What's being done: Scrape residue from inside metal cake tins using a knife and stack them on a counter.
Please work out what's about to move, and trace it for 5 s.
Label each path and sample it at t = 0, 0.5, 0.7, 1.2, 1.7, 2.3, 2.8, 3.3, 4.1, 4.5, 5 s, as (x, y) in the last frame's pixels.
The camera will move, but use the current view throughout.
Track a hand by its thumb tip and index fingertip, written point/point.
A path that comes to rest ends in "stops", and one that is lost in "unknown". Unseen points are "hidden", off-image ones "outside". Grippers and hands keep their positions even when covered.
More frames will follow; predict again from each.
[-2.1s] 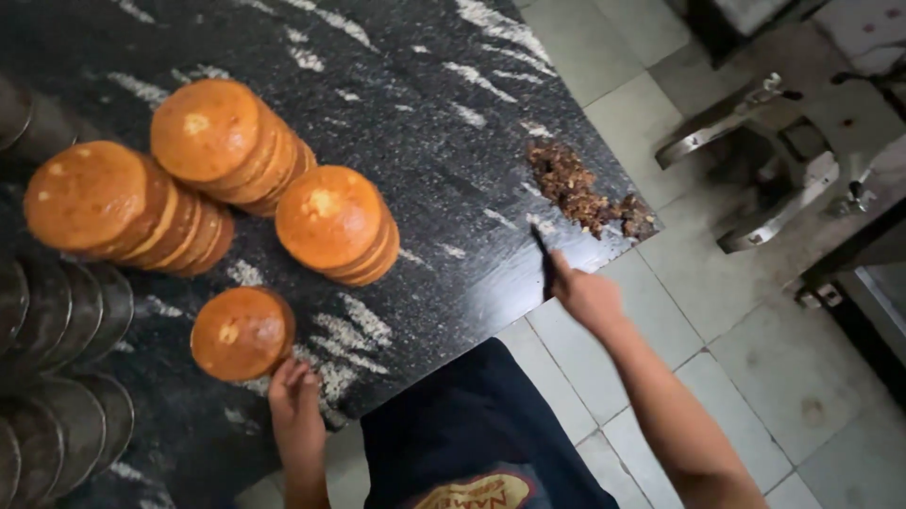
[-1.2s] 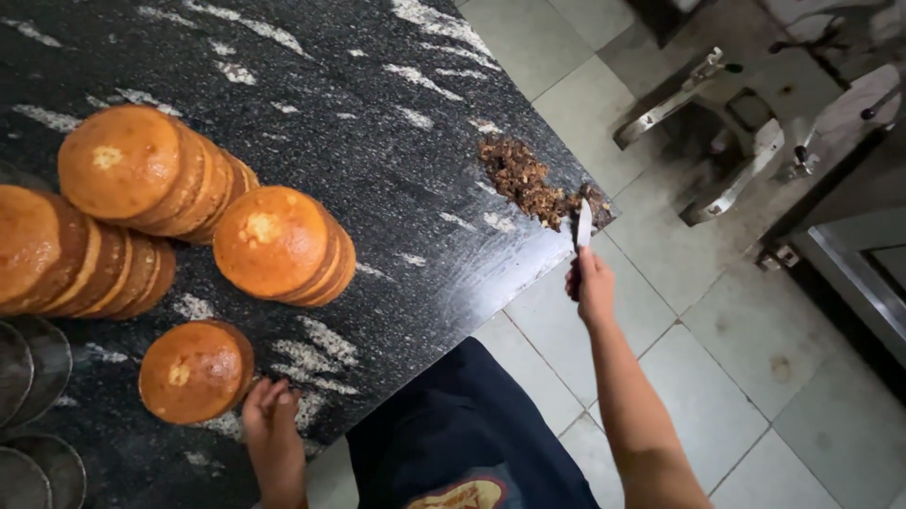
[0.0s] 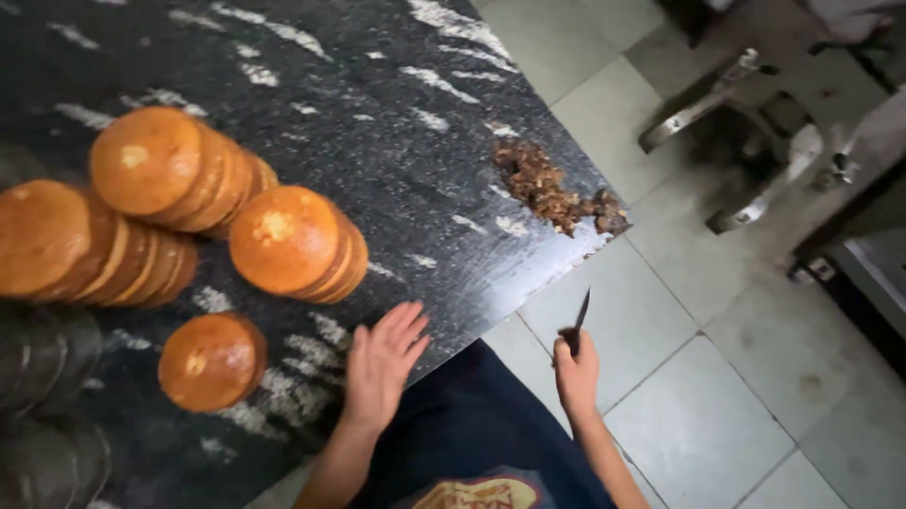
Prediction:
small black-handled knife: (578, 325) (454, 315) (464, 309) (460, 292) (440, 296) (458, 283) (439, 323) (455, 372) (472, 268) (457, 311) (491, 354)
left hand: (358, 327)/(407, 304) (363, 345)/(425, 296) (322, 356)/(395, 286) (308, 344)/(396, 280) (310, 324)/(403, 272) (364, 348)/(431, 289) (465, 383)/(428, 286) (394, 323)/(492, 399) (460, 334)/(447, 301) (456, 332)/(447, 338) (474, 362)/(483, 421)
right hand: (557, 342)/(558, 338) (464, 322)/(469, 319) (464, 321)/(463, 316) (456, 303)/(457, 302) (441, 304)/(445, 302) (451, 296)/(454, 293) (448, 335)/(452, 329) (474, 344)/(472, 329) (447, 284)/(444, 274) (556, 255)/(453, 238) (537, 318)/(467, 246)

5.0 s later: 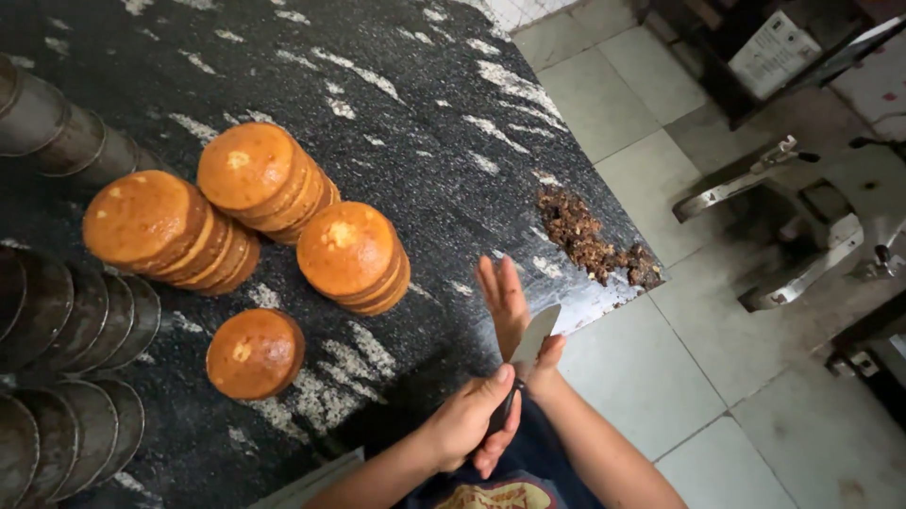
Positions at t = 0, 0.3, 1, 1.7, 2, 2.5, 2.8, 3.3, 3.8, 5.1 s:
small black-handled knife: (520, 368) (498, 359) (484, 390) (490, 381) (466, 360) (458, 356) (432, 326) (460, 327) (458, 327) (461, 339)
left hand: (504, 372)/(507, 430) (488, 360)/(503, 416) (472, 365)/(491, 399) (474, 357)/(493, 394) (449, 357)/(470, 388) (438, 350)/(459, 377) (417, 334)/(442, 360) (456, 349)/(450, 355) (452, 349)/(446, 355) (457, 363)/(451, 349)
right hand: (566, 338)/(507, 268) (580, 347)/(547, 272) (493, 429)/(478, 341) (499, 394)/(488, 297) (482, 382)/(471, 317) (486, 384)/(475, 336) (572, 317)/(504, 296) (572, 315)/(494, 281) (529, 343)/(460, 319) (565, 355)/(509, 280)

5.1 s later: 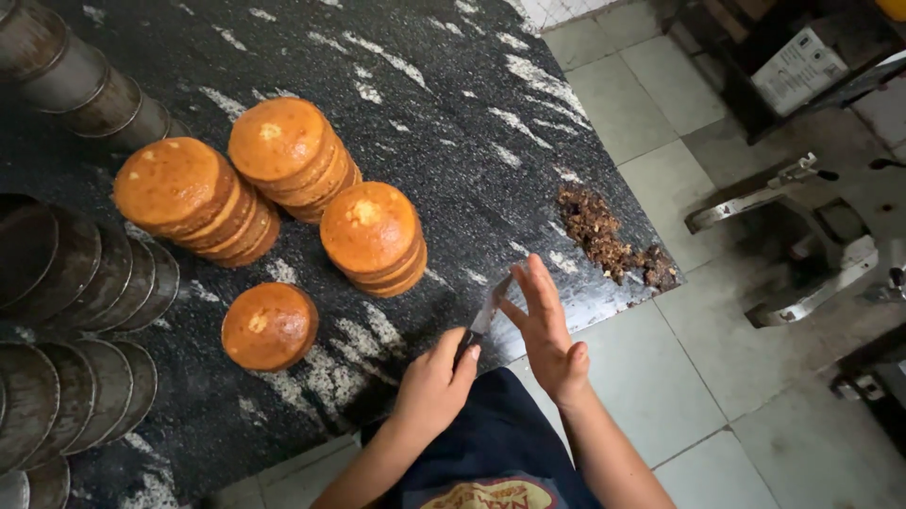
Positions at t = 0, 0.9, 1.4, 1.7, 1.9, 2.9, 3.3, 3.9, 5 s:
small black-handled knife: (478, 325) (515, 342) (520, 356) (495, 327) (507, 345) (522, 360) (534, 373) (528, 316) (636, 323)
left hand: (473, 349)/(467, 335) (501, 368)/(498, 349) (499, 367)/(516, 380) (486, 350)/(490, 348) (495, 361)/(497, 366) (511, 382)/(501, 379) (515, 384)/(524, 397) (517, 394)/(511, 344) (483, 383)/(476, 356)
right hand: (587, 345)/(533, 270) (631, 284)/(544, 246) (605, 277)/(518, 252) (600, 279)/(505, 263) (601, 280)/(503, 264) (620, 305)/(533, 256) (536, 329)/(518, 271) (523, 343)/(516, 338) (642, 328)/(621, 345)

